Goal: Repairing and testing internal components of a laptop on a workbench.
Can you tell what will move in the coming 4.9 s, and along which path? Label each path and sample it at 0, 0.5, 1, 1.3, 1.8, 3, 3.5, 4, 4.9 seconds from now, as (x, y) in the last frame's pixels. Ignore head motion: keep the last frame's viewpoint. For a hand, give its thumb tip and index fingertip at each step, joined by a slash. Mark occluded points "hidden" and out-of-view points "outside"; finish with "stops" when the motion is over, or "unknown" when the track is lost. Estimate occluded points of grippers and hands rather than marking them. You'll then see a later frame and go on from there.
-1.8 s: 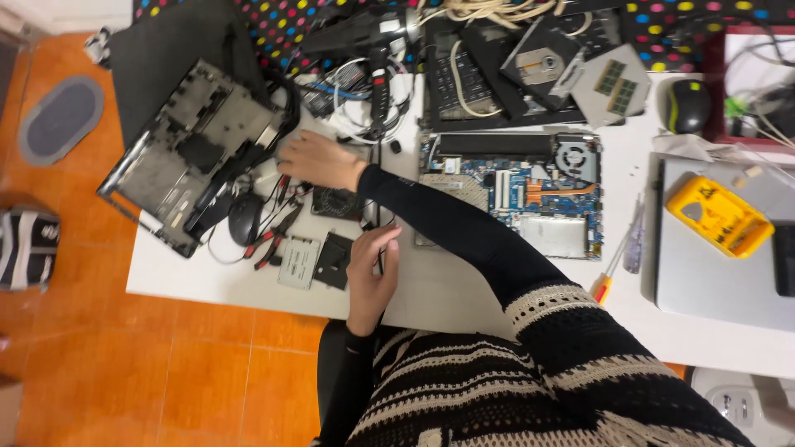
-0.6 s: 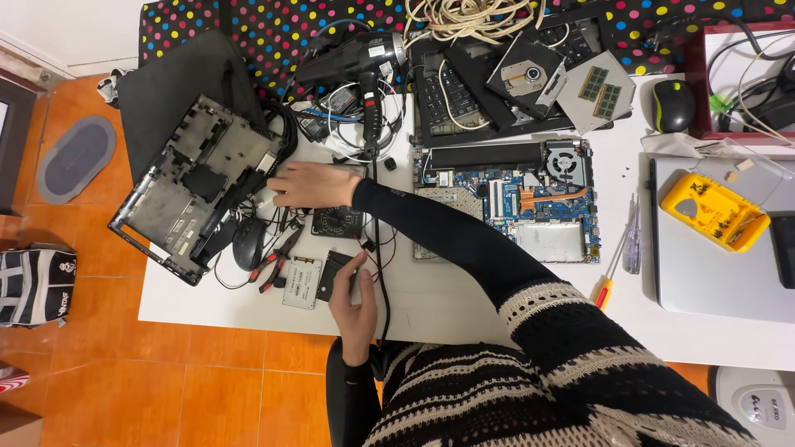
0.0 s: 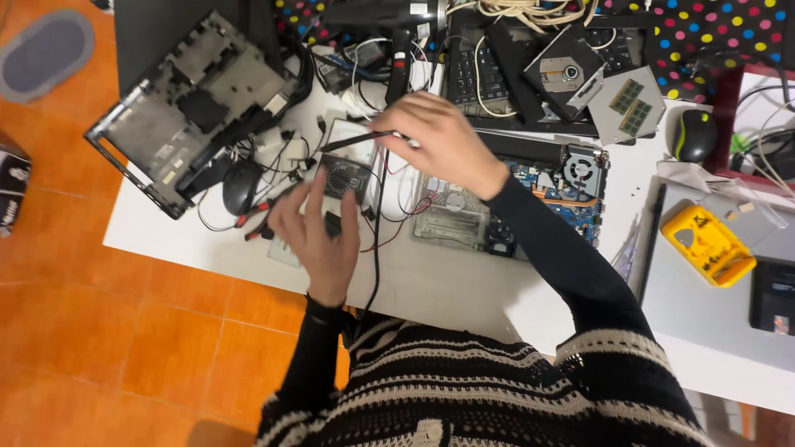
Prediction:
black multimeter probe: (355, 139) (478, 167) (494, 160) (448, 149) (440, 150) hidden (471, 201) (469, 178) (435, 136)
red multimeter probe: hidden (507, 168) (526, 178) (577, 187) (540, 184) (465, 162) (434, 142) (454, 151) (496, 171)
left hand: (350, 193)/(327, 174) (458, 166)/(472, 149) (468, 160)/(491, 139) (463, 141)/(467, 127) (449, 153)/(445, 143) (457, 179)/(470, 164) (440, 154)/(445, 143) (478, 201)/(475, 193) (443, 142)/(443, 119)
right hand: (378, 141)/(378, 129) (506, 183)/(500, 149) (540, 195)/(528, 172) (552, 215)/(551, 212) (537, 194)/(542, 190) (464, 186)/(473, 143) (465, 213)/(462, 194) (482, 182)/(470, 160) (513, 200)/(505, 140)

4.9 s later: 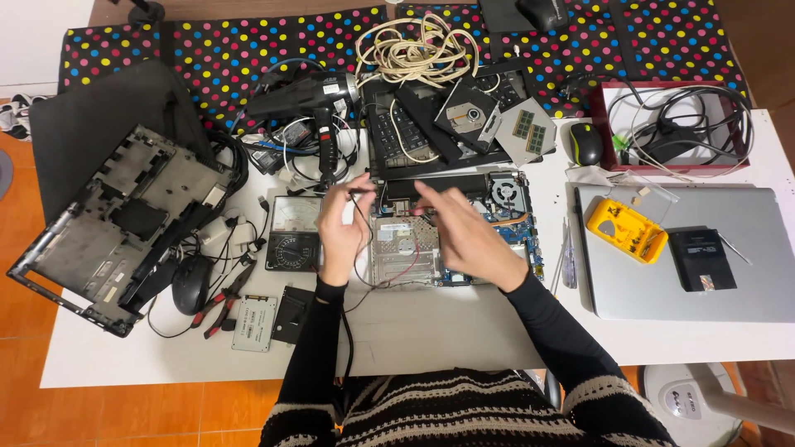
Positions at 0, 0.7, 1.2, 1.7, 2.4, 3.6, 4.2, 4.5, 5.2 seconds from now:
red multimeter probe: (420, 211) (434, 217) (444, 221) (434, 194) (428, 215) stops
left hand: (371, 195)/(364, 175) (388, 197)/(384, 190) (375, 187)/(374, 181) (378, 187)/(377, 180) (374, 189)/(367, 184) (376, 191)/(370, 184) (379, 190)/(373, 181) (380, 192)/(372, 183) (379, 194)/(378, 186)
right hand: (444, 232)/(417, 183) (485, 195)/(480, 178) (446, 216)/(437, 203) (453, 201)/(449, 194) (424, 222)/(422, 206) (418, 224)/(414, 208) stops

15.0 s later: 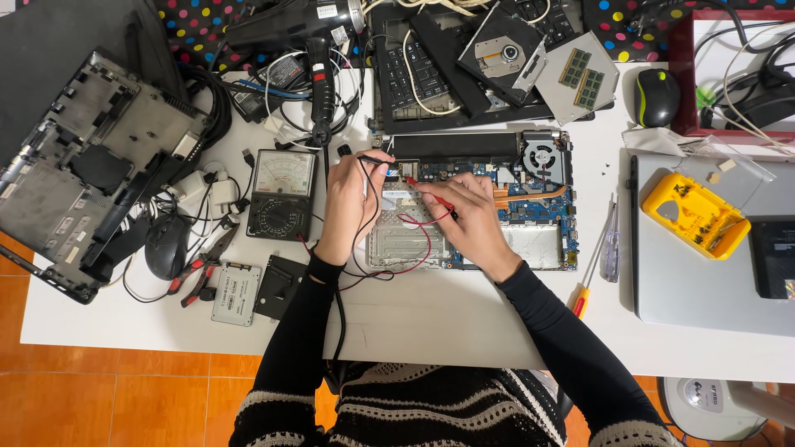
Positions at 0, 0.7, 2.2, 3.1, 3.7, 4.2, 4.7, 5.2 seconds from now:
black multimeter probe: (374, 159) (373, 160) (372, 162) (372, 162) (375, 167) (377, 174) stops
left hand: (385, 166)/(385, 160) (387, 166)/(386, 159) (386, 168)/(386, 161) (387, 170)/(386, 163) (386, 174)/(388, 165) (388, 179)/(388, 171) stops

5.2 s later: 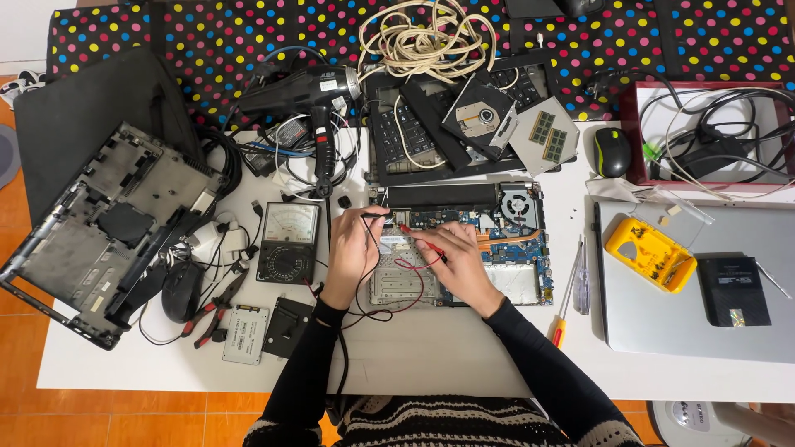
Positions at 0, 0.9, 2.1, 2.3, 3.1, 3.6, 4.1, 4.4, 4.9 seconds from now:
black multimeter probe: (373, 215) (375, 216) (393, 209) (376, 208) (410, 212) (370, 202) (375, 205) stops
red multimeter probe: (424, 241) (422, 242) (522, 246) (561, 235) (514, 222) (454, 217) (423, 229) (422, 232) (419, 236)
left hand: (382, 220)/(382, 211) (382, 223)/(383, 214) (405, 214)/(403, 204) (393, 212)/(390, 205) (426, 214)/(423, 208) (379, 206)/(382, 193) (385, 211)/(386, 195) (387, 214)/(388, 197) (390, 214)/(391, 201)
right hand: (418, 249)/(413, 233) (419, 250)/(413, 236) (513, 245)/(519, 240) (549, 237)/(556, 231) (514, 221)/(507, 216) (450, 214)/(444, 216) (415, 229)/(412, 226) (413, 234)/(411, 229) (413, 238)/(411, 233)

